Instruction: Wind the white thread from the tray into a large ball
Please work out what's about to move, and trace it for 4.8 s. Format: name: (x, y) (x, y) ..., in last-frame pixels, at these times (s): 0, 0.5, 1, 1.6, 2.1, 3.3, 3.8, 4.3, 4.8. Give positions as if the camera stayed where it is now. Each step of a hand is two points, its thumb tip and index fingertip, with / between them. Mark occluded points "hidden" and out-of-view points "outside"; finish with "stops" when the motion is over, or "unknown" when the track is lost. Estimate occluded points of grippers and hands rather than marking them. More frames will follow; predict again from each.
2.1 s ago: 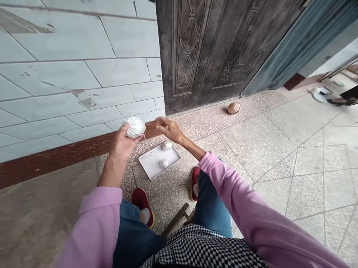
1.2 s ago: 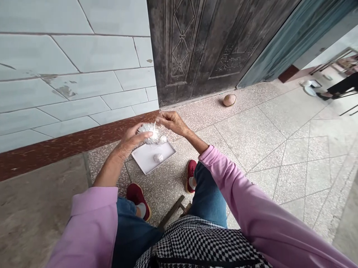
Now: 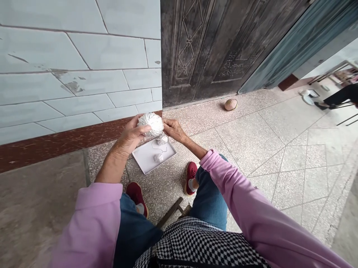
large white thread ball: (151, 124) (149, 122) (166, 133) (163, 130) (150, 119) (158, 133) (155, 132) (163, 131) (152, 121)
left hand: (153, 126)/(149, 118) (156, 130)/(148, 117) (170, 133)/(167, 123) (166, 132)/(166, 122) (157, 120)/(147, 112) (163, 139)/(159, 128) (160, 138)/(156, 127) (166, 138)/(167, 121) (157, 126)/(152, 113)
right hand: (153, 122)/(163, 129) (147, 129)/(157, 135) (158, 118)/(173, 124) (157, 114)/(170, 121) (156, 131)/(162, 136) (161, 123)/(172, 125) (169, 126)/(176, 128) (162, 121)/(169, 125) (157, 131)/(160, 137)

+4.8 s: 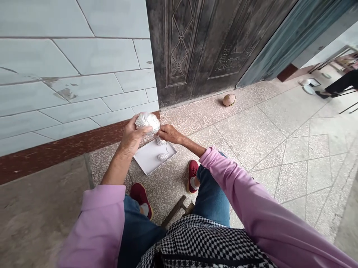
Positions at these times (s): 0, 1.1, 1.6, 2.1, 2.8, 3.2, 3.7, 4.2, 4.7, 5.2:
large white thread ball: (148, 123) (161, 133) (139, 125) (153, 135) (136, 123) (139, 127) (153, 137) (155, 136) (151, 136) (139, 124)
left hand: (153, 128)/(147, 115) (163, 132)/(164, 124) (146, 125)/(133, 119) (152, 133)/(153, 128) (141, 123)/(133, 117) (149, 134)/(140, 121) (159, 138)/(155, 128) (162, 139)/(159, 132) (153, 137)/(153, 129) (147, 124)/(137, 119)
right hand: (154, 133)/(157, 139) (153, 118)/(166, 123) (141, 142)/(152, 142) (136, 115)/(155, 122) (147, 126)/(153, 131) (138, 136)/(151, 138) (142, 129)/(162, 129) (143, 123)/(166, 124) (146, 120)/(163, 125) (142, 140)/(149, 145)

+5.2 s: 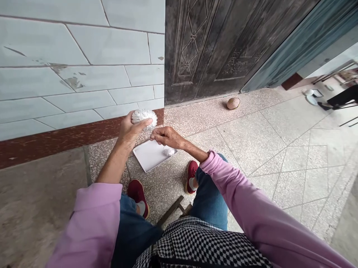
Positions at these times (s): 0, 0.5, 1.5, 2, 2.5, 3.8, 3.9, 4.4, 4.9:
large white thread ball: (144, 119) (160, 134) (164, 128) (158, 121) (143, 117) (159, 129) (156, 127) (152, 121) (160, 130)
left hand: (153, 119)/(143, 114) (162, 129)/(161, 128) (164, 124)/(166, 125) (158, 120)/(159, 117) (153, 121)/(140, 111) (162, 132)/(162, 124) (160, 130)/(160, 123) (160, 127)/(152, 118) (164, 127)/(162, 125)
right hand: (146, 136)/(153, 141) (150, 120)/(167, 124) (157, 114)/(171, 122) (165, 125)/(171, 128) (149, 145)/(155, 147) (161, 123)/(166, 127) (161, 125)/(165, 130) (151, 137)/(158, 142) (153, 116)/(170, 124)

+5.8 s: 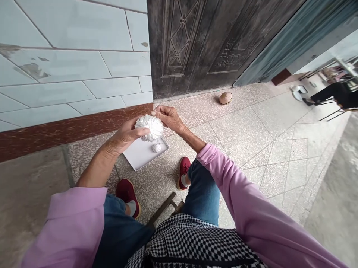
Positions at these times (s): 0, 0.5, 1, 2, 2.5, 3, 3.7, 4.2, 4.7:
large white thread ball: (150, 127) (131, 114) (145, 129) (140, 121) (131, 117) (141, 126) (149, 135) (142, 119) (146, 125)
left hand: (153, 131)/(154, 123) (139, 119)/(124, 108) (150, 128)/(147, 122) (135, 115)/(143, 112) (136, 117)/(130, 111) (148, 127)/(145, 120) (149, 139)/(151, 130) (141, 120)/(145, 114) unknown
right hand: (143, 110)/(160, 117) (134, 130)/(143, 136) (139, 113)/(156, 120) (145, 115)/(152, 120) (139, 134)/(145, 139) (137, 122)/(158, 126) (138, 111)/(163, 120) (143, 111)/(155, 116) (133, 133)/(147, 136)

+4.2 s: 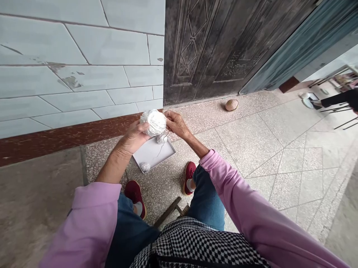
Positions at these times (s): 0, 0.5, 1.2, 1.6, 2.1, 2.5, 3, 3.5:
large white thread ball: (154, 122) (156, 127) (160, 134) (158, 129) (147, 119) (142, 117) stops
right hand: (154, 115)/(164, 120) (145, 134)/(157, 138) (149, 114)/(169, 123) (156, 114)/(169, 120) (158, 122)/(158, 125) (156, 128)/(156, 133) (156, 138)/(156, 144) (151, 123)/(147, 119)

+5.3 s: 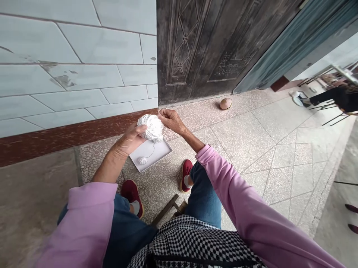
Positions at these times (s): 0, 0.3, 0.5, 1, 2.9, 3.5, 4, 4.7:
large white thread ball: (150, 127) (144, 123) (139, 119) hidden (149, 125) (150, 122) (139, 118) (154, 128)
left hand: (150, 125)/(151, 121) (145, 120)/(145, 115) (140, 116)/(137, 114) unknown
right hand: (146, 110)/(161, 117) (151, 116)/(155, 122) (150, 124)/(151, 130) (145, 118)/(161, 124) (147, 111)/(161, 118) (147, 105)/(161, 116) (150, 126)/(155, 131) (151, 110)/(163, 120)

